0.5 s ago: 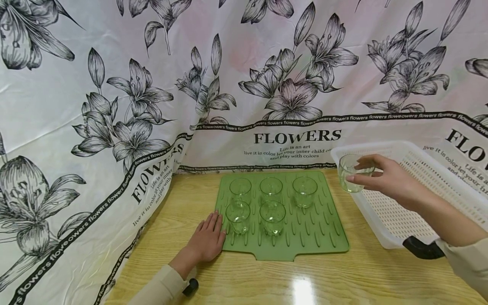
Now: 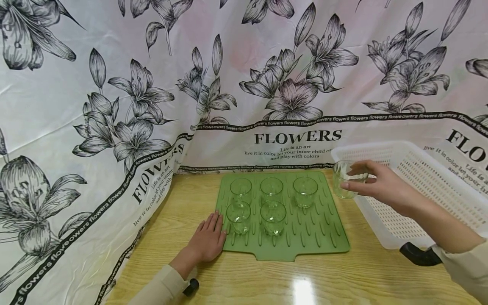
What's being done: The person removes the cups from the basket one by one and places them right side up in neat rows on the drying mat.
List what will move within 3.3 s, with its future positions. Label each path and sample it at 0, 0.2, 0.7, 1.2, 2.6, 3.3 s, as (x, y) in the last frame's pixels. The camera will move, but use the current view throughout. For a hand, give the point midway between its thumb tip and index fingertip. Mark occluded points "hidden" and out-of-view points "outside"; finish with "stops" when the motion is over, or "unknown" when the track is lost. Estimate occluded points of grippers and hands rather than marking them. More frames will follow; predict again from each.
clear glass cup: (347, 180) (344, 183) (337, 189) (330, 194) (315, 211) (310, 220)
right hand: (349, 175) (346, 179) (339, 187) (334, 191) (316, 209) (311, 218)

